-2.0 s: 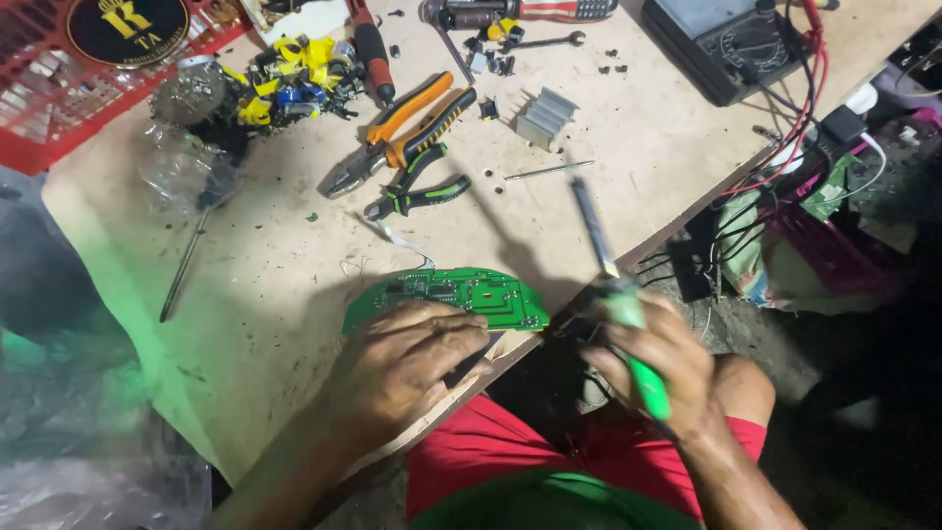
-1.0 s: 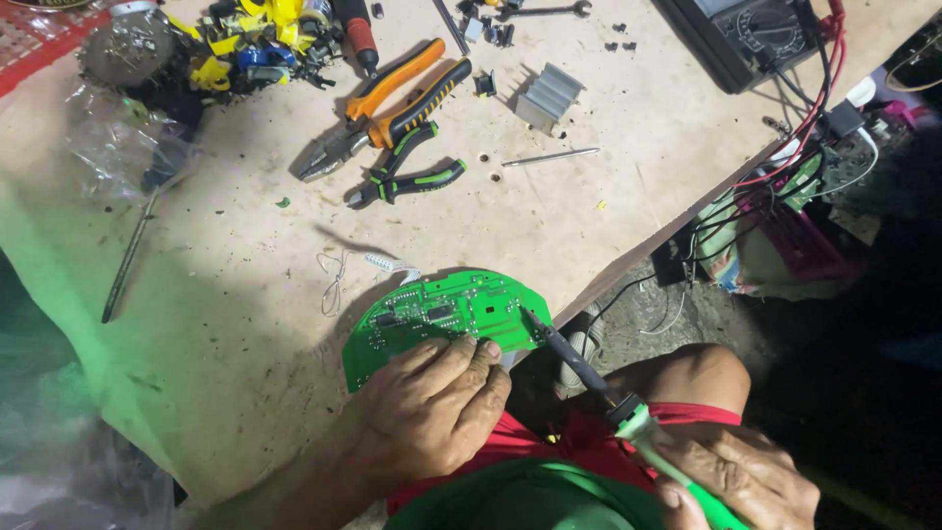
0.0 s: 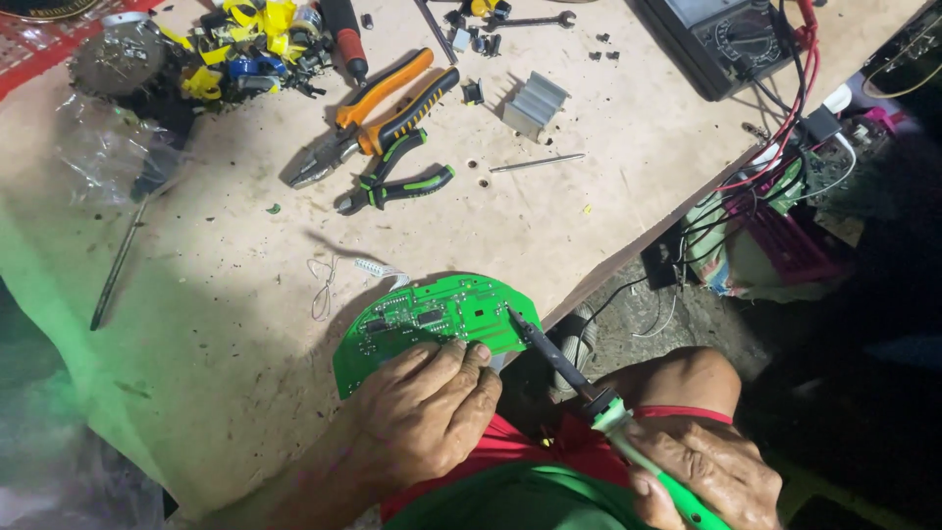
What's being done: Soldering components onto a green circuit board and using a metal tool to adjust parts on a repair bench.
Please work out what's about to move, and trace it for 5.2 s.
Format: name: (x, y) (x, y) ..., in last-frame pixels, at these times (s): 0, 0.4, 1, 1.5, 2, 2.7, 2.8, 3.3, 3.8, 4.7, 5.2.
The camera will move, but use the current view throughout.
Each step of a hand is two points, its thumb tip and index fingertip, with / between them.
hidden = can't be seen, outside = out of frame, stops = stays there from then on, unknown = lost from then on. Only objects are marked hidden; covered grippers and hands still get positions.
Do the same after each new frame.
green-handled soldering iron: (609, 414) (610, 414) (605, 416) (601, 417) (607, 411) (602, 409) (599, 407) (596, 407) (663, 403) (658, 398) (678, 429)
green and yellow circuit board: (436, 321) (436, 320) (437, 320) (437, 321) (437, 320) (437, 316) (437, 316) (437, 316) (437, 313) (438, 298) (408, 310)
flat metal cutter blade: (500, 361) (501, 361) (502, 360) (501, 361) (502, 360) (501, 357) (501, 357) (501, 357) (496, 352) (502, 322) (431, 244)
left hand: (490, 388)/(491, 375) (488, 388)/(492, 374) (489, 384)/(491, 374) (488, 383)/(491, 375) (487, 386)/(490, 379) (487, 386)/(491, 373) (489, 387)/(492, 371) (486, 387)/(493, 372) (481, 373)/(483, 363) (488, 344)/(487, 341) (404, 280)/(444, 255)
right hand: (646, 456)/(646, 435) (641, 454)/(641, 431) (633, 452)/(629, 431) (633, 456)/(625, 433) (633, 452)/(630, 429) (625, 459)/(624, 427) (621, 454)/(617, 428) (617, 452)/(616, 429) (696, 467)/(688, 435) (645, 466)/(663, 429) (673, 500)/(686, 471)

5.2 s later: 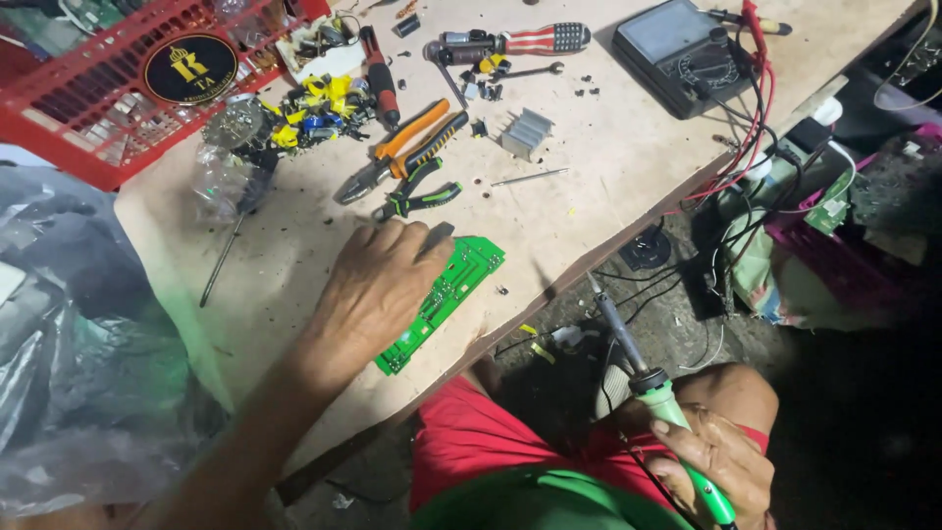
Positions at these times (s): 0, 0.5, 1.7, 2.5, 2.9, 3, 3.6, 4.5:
green-handled soldering iron: (656, 396) (679, 411) (693, 407) (663, 406) (685, 409) (689, 405) (704, 399) (705, 399)
green and yellow circuit board: (442, 302) (442, 302) (442, 302) (451, 285) (423, 271) (412, 268) (373, 235) (363, 232)
flat metal cutter blade: (437, 236) (447, 228) hidden (428, 249) (403, 244) (397, 244) (397, 240) (396, 234)
left hand: (417, 264)/(447, 244) (494, 284)/(493, 295) (586, 79)/(596, 71) (453, 349)/(427, 286) (394, 304)/(400, 278) (381, 286)/(384, 262) (331, 265)/(360, 237) (335, 276)/(349, 226)
right hand: (652, 460)/(664, 434) (678, 480)/(687, 445) (692, 437)/(698, 442) (677, 444)/(670, 431) (689, 457)/(700, 426) (724, 388)/(716, 369) (698, 447)/(695, 407) (702, 454)/(691, 405)

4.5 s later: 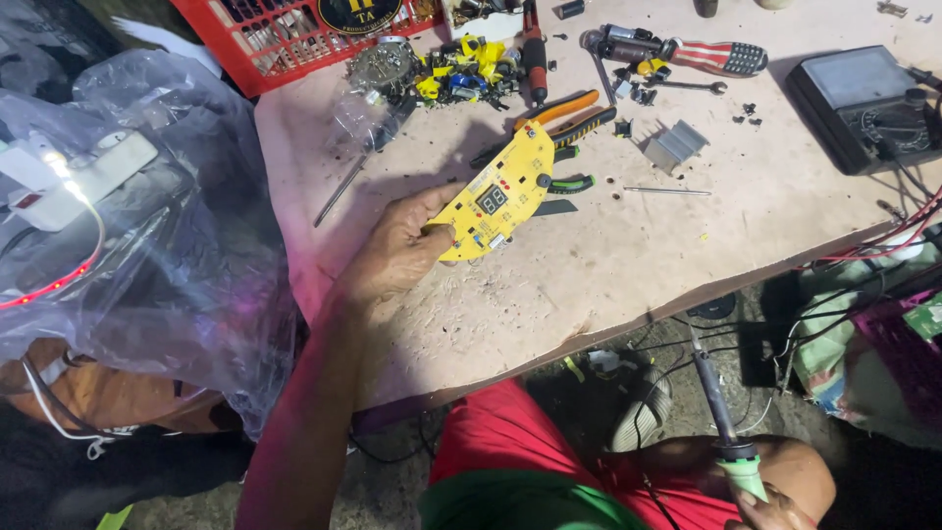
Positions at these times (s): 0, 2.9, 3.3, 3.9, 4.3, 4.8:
green-handled soldering iron: (740, 465) hidden hidden (763, 362) (795, 302) (669, 159)
green and yellow circuit board: (493, 199) (518, 174) (524, 178) (567, 187) (523, 210) (475, 150)
left hand: (452, 233)/(478, 190) (475, 210)/(495, 163) (483, 212)/(501, 165) (529, 208)/(546, 174) (481, 246)/(492, 200) (439, 205)/(434, 151)

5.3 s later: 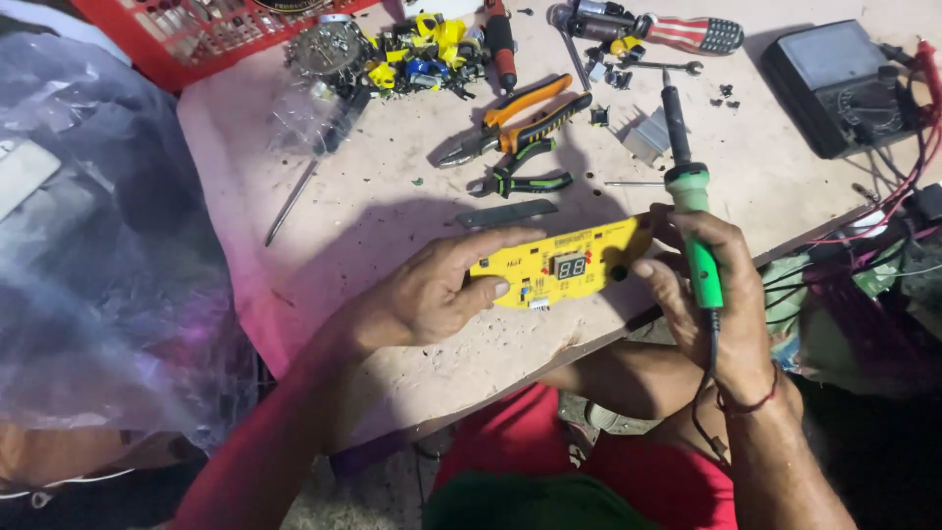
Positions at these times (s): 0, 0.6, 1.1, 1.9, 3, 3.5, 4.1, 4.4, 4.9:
green-handled soldering iron: (687, 188) (755, 241) (787, 240) (762, 249) (730, 269) (722, 270) (717, 273) (712, 276) (707, 275)
green and yellow circuit board: (559, 265) (616, 273) (642, 264) (622, 268) (616, 276) (615, 272) (613, 271) stops
flat metal cutter blade: (506, 213) (512, 211) (520, 208) (517, 220) (540, 267) (548, 264) (564, 256) stops
left hand: (502, 286)/(537, 236) (486, 230)/(490, 201) (478, 211)/(478, 221) (476, 231)/(478, 222) (517, 287)/(528, 283) (537, 301)/(543, 296) (551, 294)/(565, 288) (550, 299)/(567, 292) (562, 309)/(567, 303)
right hand: (644, 275)/(677, 227) (703, 300)/(759, 265) (732, 290)/(790, 261) (701, 320)/(762, 279) (707, 313)/(725, 297) (702, 316)/(720, 301) (713, 316)/(718, 298) (706, 330)/(710, 304) (695, 324)/(703, 299)

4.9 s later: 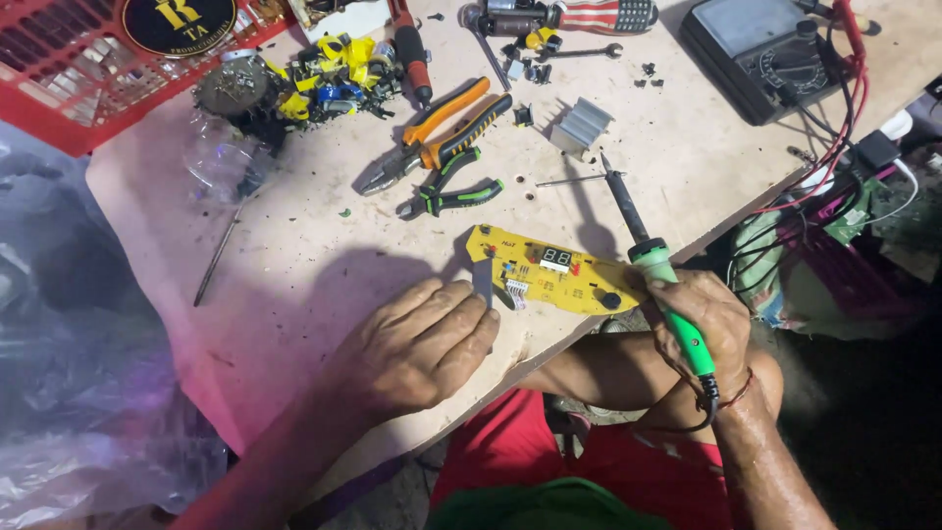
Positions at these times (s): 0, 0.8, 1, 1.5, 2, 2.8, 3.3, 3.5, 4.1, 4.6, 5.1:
green-handled soldering iron: (652, 262) (648, 260) (651, 257) (651, 235) (653, 224) (648, 209) (696, 202) (754, 278) (637, 407) (584, 402) (635, 402)
green and yellow circuit board: (553, 272) (549, 264) (551, 263) (565, 249) (569, 242) (555, 248) (553, 240) (549, 241) (542, 244) stops
flat metal cutter blade: (481, 281) (492, 302) (496, 296) (505, 234) (504, 210) (485, 180) (469, 182) (457, 181) (448, 187) (439, 195) (363, 185)
left hand: (489, 332)/(495, 323) (492, 307)/(510, 296) (493, 282)/(506, 280) (488, 235)/(503, 228) (495, 221)/(495, 223) (487, 229)/(490, 220) (481, 226)/(475, 228) (475, 225)/(477, 225) (473, 232)/(480, 222) (468, 235)/(476, 219) (378, 217)/(372, 194)
right hand: (647, 314)/(652, 287) (650, 314)/(647, 285) (652, 313)/(648, 279) (641, 273)/(651, 242) (650, 259)/(666, 232) (643, 249)/(664, 224) (724, 258)/(719, 225) (770, 313)/(719, 294) (655, 501)/(637, 445) (595, 464)/(589, 428) (623, 472)/(620, 436)

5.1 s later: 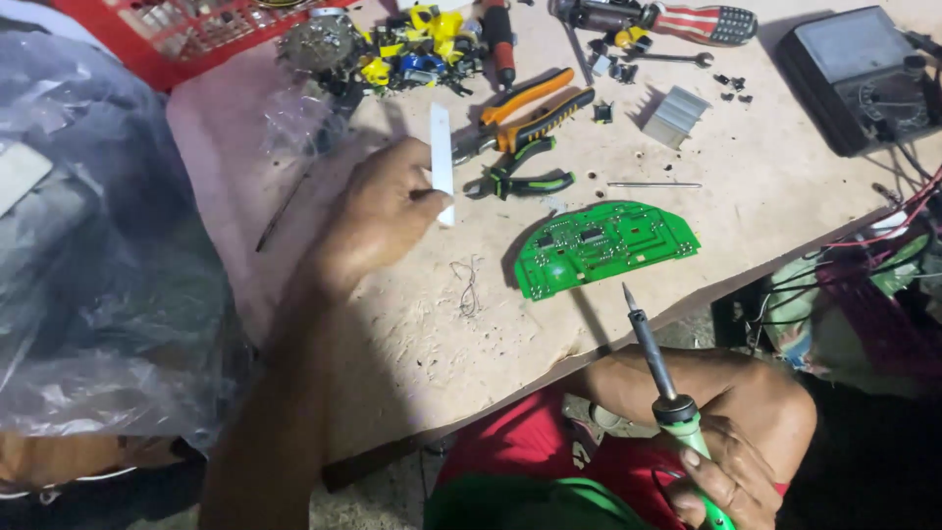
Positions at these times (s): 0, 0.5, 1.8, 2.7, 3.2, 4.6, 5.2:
green-handled soldering iron: (680, 423) (689, 438) (640, 455) (722, 220) (673, 194) (724, 312) (692, 276)
green and yellow circuit board: (603, 246) (603, 246) (603, 246) (609, 251) (601, 249) (614, 236) (614, 217)
flat metal cutter blade: (442, 165) (428, 193) stops
aluminium heat sink: (674, 116) (674, 116) (674, 116) (674, 116) (693, 122) (702, 119) (702, 119)
left hand: (450, 199)/(445, 175) (478, 269)/(446, 268) (596, 502)/(581, 489) (535, 290)/(541, 283) (568, 343)/(576, 339) (598, 310)/(614, 304) (597, 295)/(610, 288)
right hand: (660, 490)/(659, 453) (699, 505)/(699, 466) (621, 511)/(650, 514) (661, 276)/(697, 237) (644, 249)/(647, 215) (698, 403)/(703, 336) (674, 335)/(677, 301)

